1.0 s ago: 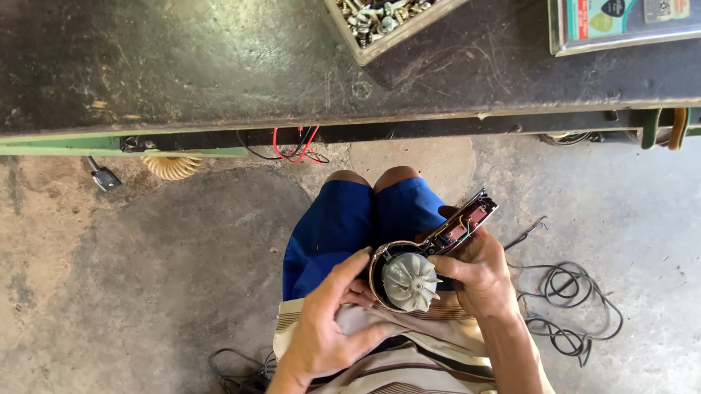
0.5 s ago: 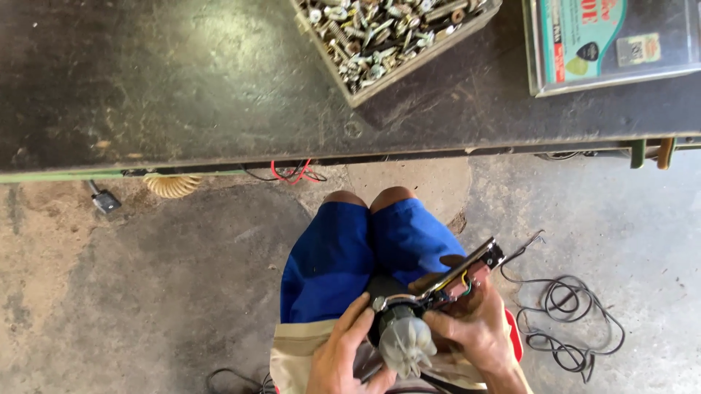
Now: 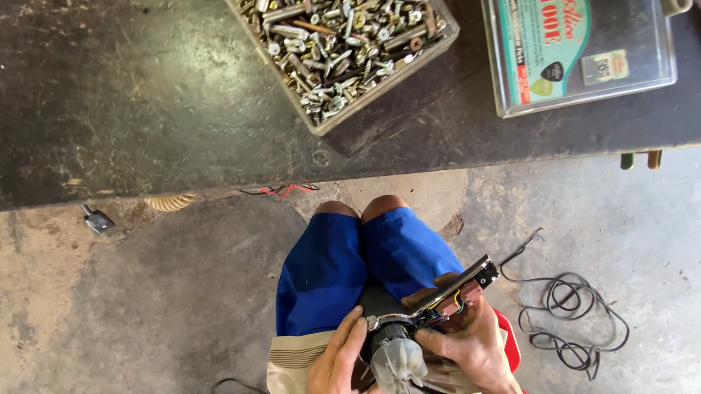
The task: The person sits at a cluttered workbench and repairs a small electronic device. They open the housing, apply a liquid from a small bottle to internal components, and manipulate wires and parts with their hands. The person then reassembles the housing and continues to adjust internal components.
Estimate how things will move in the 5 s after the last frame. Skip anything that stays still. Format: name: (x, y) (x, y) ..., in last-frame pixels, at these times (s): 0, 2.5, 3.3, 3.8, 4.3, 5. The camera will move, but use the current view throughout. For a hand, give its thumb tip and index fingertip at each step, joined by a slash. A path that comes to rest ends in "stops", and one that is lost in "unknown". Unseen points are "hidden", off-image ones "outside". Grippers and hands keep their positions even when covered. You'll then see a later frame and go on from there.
opened hair dryer with exposed fan: (407, 328) (414, 336) (388, 331) (367, 327) outside outside
left hand: (388, 371)/(361, 319) (415, 375)/(395, 310) unknown
right hand: (415, 333)/(432, 286) (433, 346)/(442, 290) outside outside outside/(623, 357) outside

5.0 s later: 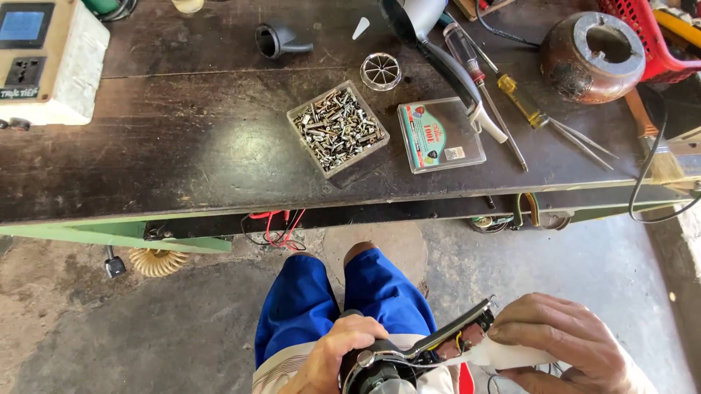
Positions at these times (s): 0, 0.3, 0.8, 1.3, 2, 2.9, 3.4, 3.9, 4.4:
left hand: (374, 388)/(369, 342) (383, 382)/(369, 362) (389, 386)/(371, 361) (384, 383)/(370, 361) (380, 383)/(369, 359) (381, 387)/(370, 357) (383, 385)/(370, 355) (383, 385)/(370, 354) (388, 382)/(371, 351)

